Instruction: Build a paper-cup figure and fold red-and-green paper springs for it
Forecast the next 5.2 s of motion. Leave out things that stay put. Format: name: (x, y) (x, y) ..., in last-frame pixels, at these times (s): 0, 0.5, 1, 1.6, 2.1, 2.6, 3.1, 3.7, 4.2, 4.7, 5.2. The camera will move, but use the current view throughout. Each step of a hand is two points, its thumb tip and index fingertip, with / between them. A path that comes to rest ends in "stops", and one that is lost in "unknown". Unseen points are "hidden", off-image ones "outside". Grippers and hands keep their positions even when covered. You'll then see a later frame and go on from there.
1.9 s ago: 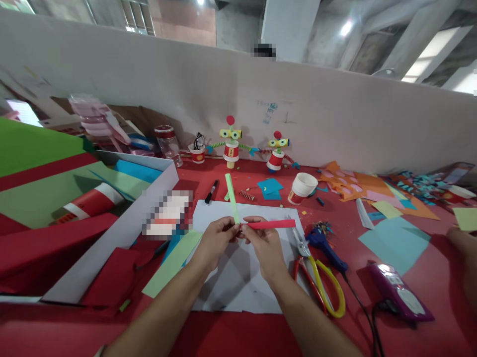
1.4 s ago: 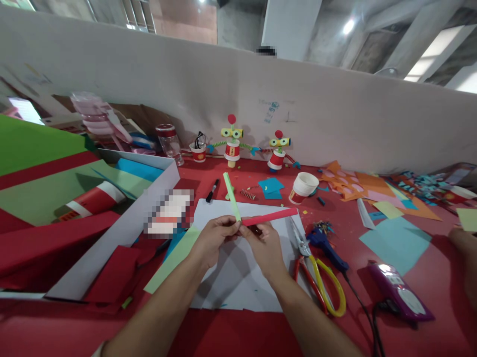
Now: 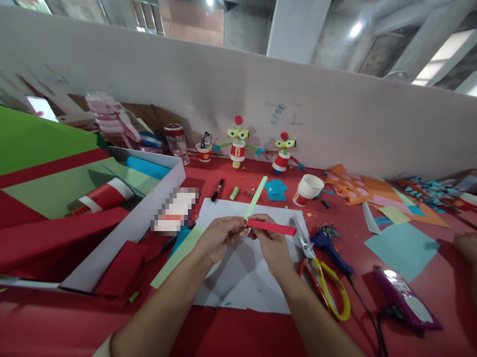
left hand: (248, 220)/(246, 223) (251, 227)/(250, 227) (254, 230)/(255, 226) (251, 222)/(248, 223) (250, 219)/(250, 229) (253, 222)/(255, 224) (251, 222)/(250, 222) (250, 220)/(250, 225) (252, 220)/(256, 228) stops
right hand: (251, 224)/(248, 222) (251, 222)/(249, 225) (252, 221)/(251, 223) (253, 220)/(251, 223) (252, 221)/(249, 231) (254, 222)/(252, 231) (250, 222)/(246, 228) (249, 222)/(242, 232) (252, 222)/(247, 235) stops

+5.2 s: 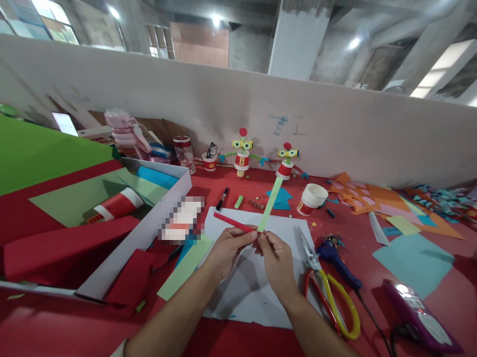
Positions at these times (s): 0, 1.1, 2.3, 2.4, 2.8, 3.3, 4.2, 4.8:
left hand: (259, 232)/(261, 238) (259, 233)/(262, 233) (257, 230)/(254, 234) stops
right hand: (259, 233)/(255, 247) (259, 232)/(253, 241) (256, 232)/(255, 233) (256, 231)/(255, 232) (256, 232)/(256, 233) (256, 232)/(257, 235) (257, 231)/(256, 234) (257, 233)/(255, 229)

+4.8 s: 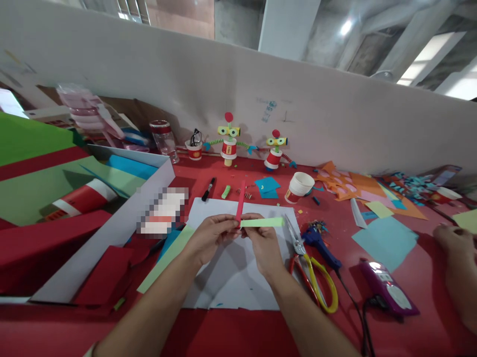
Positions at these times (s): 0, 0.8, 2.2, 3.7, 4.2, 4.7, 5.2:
right hand: (243, 222)/(241, 219) (246, 220)/(244, 220) (242, 221)/(239, 221) (238, 227)/(240, 230) (239, 224)/(238, 222) (246, 221)/(244, 223) (239, 227)/(240, 215)

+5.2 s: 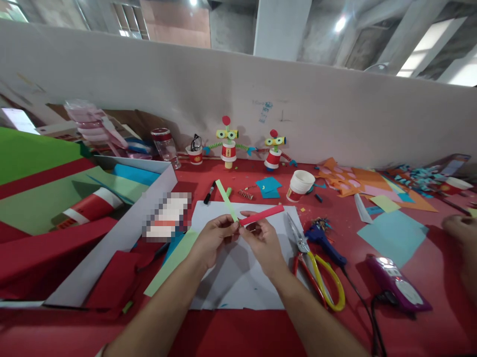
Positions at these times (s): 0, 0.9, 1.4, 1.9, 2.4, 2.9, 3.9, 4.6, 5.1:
left hand: (244, 224)/(240, 224) (240, 220)/(235, 218) (242, 224)/(238, 220) (242, 226)/(241, 223) (244, 227)/(244, 224) (242, 223)/(236, 214) (246, 222)/(243, 222) (243, 228)/(235, 231) (241, 225)/(240, 226)
right hand: (240, 228)/(241, 216) (240, 227)/(238, 221) (243, 225)/(240, 223) (244, 222)/(244, 222) (244, 222)/(245, 223) (242, 224)/(245, 219) (244, 222)/(245, 220) (239, 229)/(236, 225) (241, 228)/(235, 228)

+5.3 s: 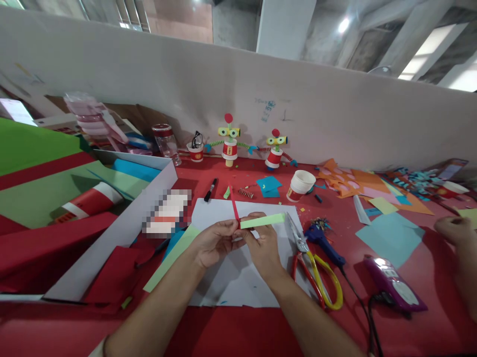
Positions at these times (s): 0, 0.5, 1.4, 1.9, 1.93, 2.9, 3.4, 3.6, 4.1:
red-and-green folded paper strips: (241, 224) (232, 215) (247, 224) (247, 223) (247, 223) (248, 221) (239, 219) stops
left hand: (242, 223)/(238, 227) (233, 215)/(233, 216) (247, 230)/(251, 224) (244, 227)/(247, 220) (244, 227)/(247, 220) (249, 225)/(250, 219) (241, 217)/(239, 216) stops
right hand: (241, 225)/(236, 225) (262, 211)/(257, 206) (249, 220)/(248, 224) (249, 218)/(249, 224) (249, 218)/(248, 224) (248, 219)/(247, 221) (247, 221)/(246, 221) (245, 226)/(244, 214) (248, 223)/(241, 219)

